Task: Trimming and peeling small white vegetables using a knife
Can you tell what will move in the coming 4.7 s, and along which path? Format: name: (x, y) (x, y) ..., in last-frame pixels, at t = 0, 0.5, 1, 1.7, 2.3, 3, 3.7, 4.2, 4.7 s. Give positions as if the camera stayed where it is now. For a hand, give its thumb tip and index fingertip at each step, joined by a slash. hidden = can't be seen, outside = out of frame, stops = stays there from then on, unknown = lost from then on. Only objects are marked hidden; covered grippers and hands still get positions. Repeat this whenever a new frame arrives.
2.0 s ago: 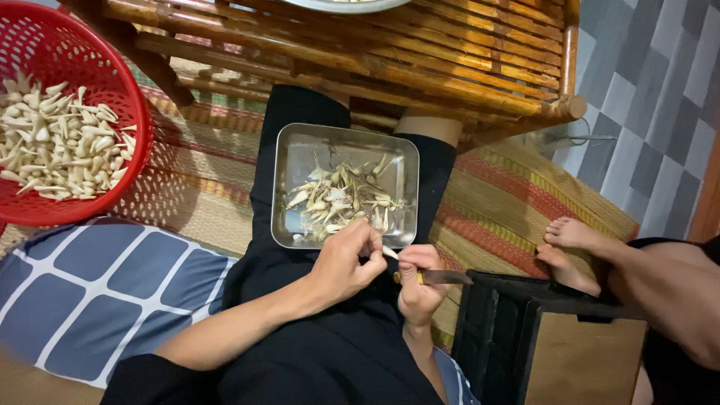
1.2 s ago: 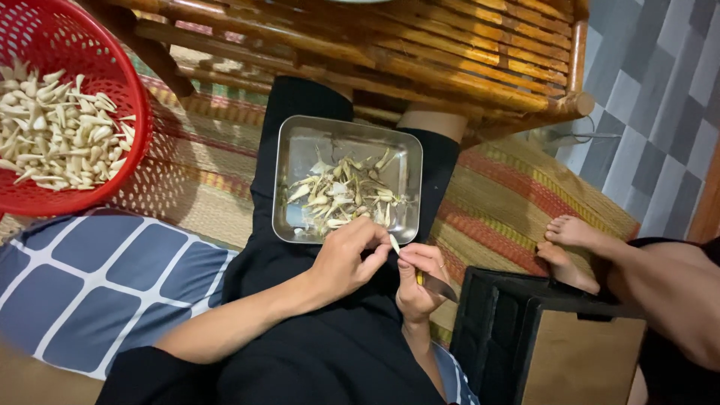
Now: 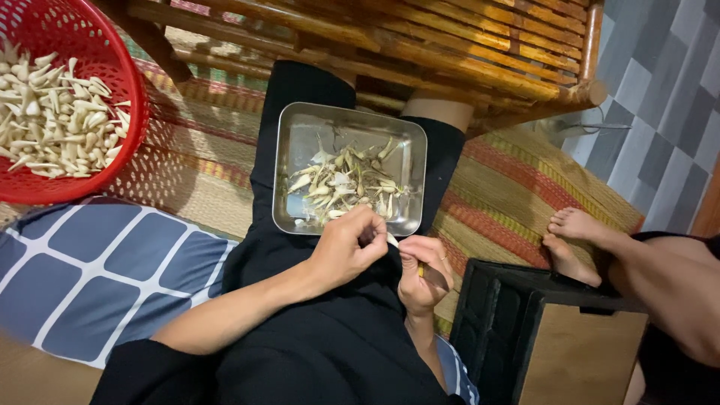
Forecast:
yellow-handled knife: (425, 271) (443, 268) (437, 244) (426, 241) (391, 244) (394, 239) (411, 234) (421, 244) (423, 241)
small white bulb: (393, 240) (400, 238) (407, 233) (400, 227) (398, 230) (394, 233) (382, 222) (227, 140) (21, 32)
left hand: (388, 236)/(381, 237) (381, 230)/(377, 230) (369, 218)/(374, 215) (401, 242)/(402, 221) (381, 228)/(400, 225) (389, 235)/(388, 240) (376, 219)/(393, 212) (197, 143)/(204, 125) (311, 183)/(316, 174)
right hand: (404, 247)/(401, 248) (421, 238)/(417, 244) (420, 235)/(416, 232) (402, 238)/(402, 235) (405, 258)/(406, 228) (407, 254)/(397, 235) (422, 249)/(417, 222) (428, 240)/(423, 215) (432, 238)/(427, 215)

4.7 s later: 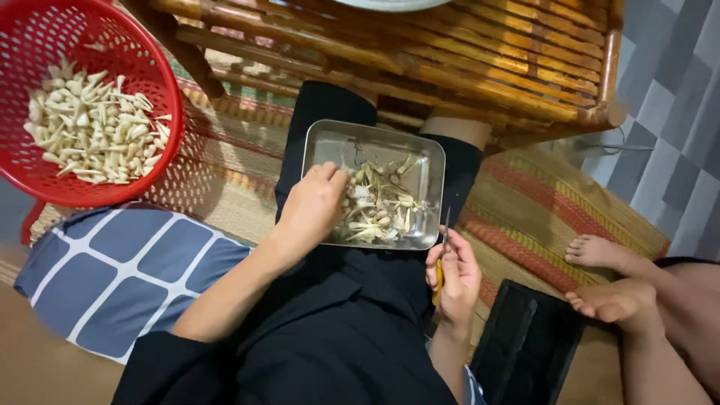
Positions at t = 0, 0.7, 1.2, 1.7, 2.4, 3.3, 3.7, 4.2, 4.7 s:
yellow-handled knife: (442, 254) (429, 231) (435, 211) (405, 230) (402, 235) (400, 224) (416, 240) (402, 236) (394, 237)
small white bulb: hidden (371, 202) (385, 205) (394, 223) (392, 231) (398, 232) (391, 236) (389, 230) (390, 236)
left hand: (335, 194)/(341, 185) (381, 214)/(379, 189) (382, 215)/(391, 205) (395, 227)/(404, 211) (395, 233)/(392, 225) (401, 236)/(395, 230) (398, 246)/(397, 223) (390, 237)/(392, 221) (395, 235)/(391, 225)
right hand: (451, 251)/(447, 228) (401, 229)/(412, 205) (417, 215)/(418, 205) (407, 252)/(410, 213) (409, 248)/(408, 221) (404, 238)/(406, 230) (423, 230)/(425, 216) (409, 253)/(406, 221) (402, 251)/(397, 227)

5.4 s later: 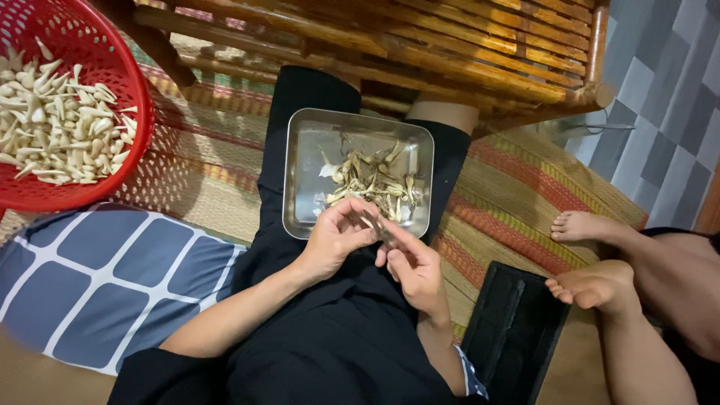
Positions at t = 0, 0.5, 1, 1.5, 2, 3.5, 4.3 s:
yellow-handled knife: (381, 232) (395, 245) (432, 225) (399, 226) (381, 232) (389, 225) (415, 227)
left hand: (382, 234)/(374, 215) (380, 235)/(372, 204) (380, 235)/(377, 210) (383, 224)/(386, 211) (382, 229)/(381, 226) (372, 217)/(375, 204) (375, 219)/(373, 209)
right hand: (392, 250)/(385, 219) (400, 236)/(396, 214) (405, 226)/(406, 221) (417, 241)/(403, 205) (393, 251)/(389, 218) (397, 242)/(398, 206) (377, 230)/(386, 211)

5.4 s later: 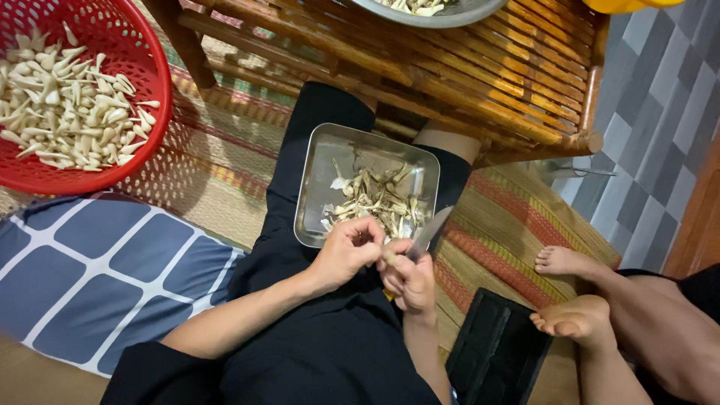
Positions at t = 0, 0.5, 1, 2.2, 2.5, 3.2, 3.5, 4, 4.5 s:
yellow-handled knife: (417, 249) (420, 251) (420, 257) (408, 259) (404, 264) (410, 261) (413, 262) stops
left hand: (385, 252)/(383, 248) (382, 235)/(391, 235) (388, 253)/(382, 252) (385, 265)/(381, 261) (382, 265)/(381, 262) (382, 261)/(388, 255) (385, 253)/(388, 252) (392, 256)/(388, 254) (389, 260)/(387, 256)
right hand: (386, 252)/(386, 255) (401, 247)/(392, 246) (393, 254)/(391, 251) (391, 261)/(386, 267) (392, 264)/(380, 269) (396, 257)/(386, 259) (400, 255)/(390, 257) (393, 256)/(395, 252) (408, 254)/(386, 261)

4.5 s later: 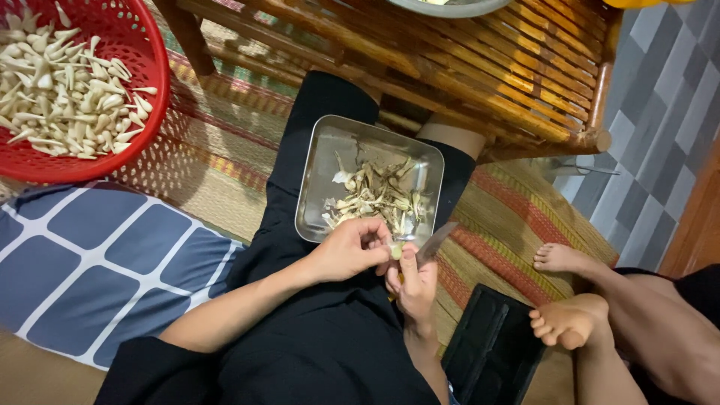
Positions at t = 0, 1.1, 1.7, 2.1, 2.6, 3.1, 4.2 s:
yellow-handled knife: (421, 259) (436, 263) (441, 272) (451, 271) (438, 270) (432, 274) (412, 273)
small white bulb: (396, 251) (401, 245) (403, 251) (418, 249) (404, 247) (398, 244) hidden
left hand: (392, 257)/(389, 252) (394, 251)/(391, 251) (384, 241)/(370, 235) (375, 223)/(377, 226) (375, 233)/(387, 240) (393, 248)/(397, 238) (383, 244)/(379, 246)
right hand: (410, 250)/(388, 257) (408, 244)/(410, 243) (413, 250)/(412, 251) (425, 252)/(426, 248) (408, 247)/(411, 242) (401, 246)/(404, 241) (405, 267)/(412, 253)

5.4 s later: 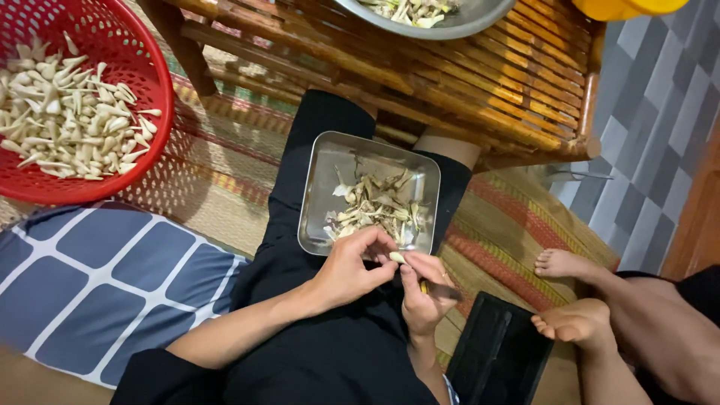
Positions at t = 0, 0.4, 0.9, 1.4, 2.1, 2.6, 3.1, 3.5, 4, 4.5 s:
yellow-handled knife: (434, 289) (424, 298) (429, 297) (445, 289) (432, 290) (440, 271) (431, 268) (397, 268) (398, 264) (394, 260)
left hand: (394, 262)/(394, 253) (388, 262)/(387, 252) (380, 259)/(385, 257) (397, 257)/(400, 248) (382, 260)/(382, 262) (400, 267)/(404, 243) (404, 266)/(404, 254) (394, 253)/(381, 256) (397, 253)/(389, 255) (396, 251)/(385, 261)
right hand: (406, 265)/(407, 257) (392, 272)/(393, 265) (398, 272)/(398, 265) (417, 263)/(418, 258) (405, 270)/(402, 270) (416, 262)/(413, 256) (410, 258)/(403, 254) (401, 283)/(402, 255) (403, 283)/(402, 257) (401, 275)/(400, 261)

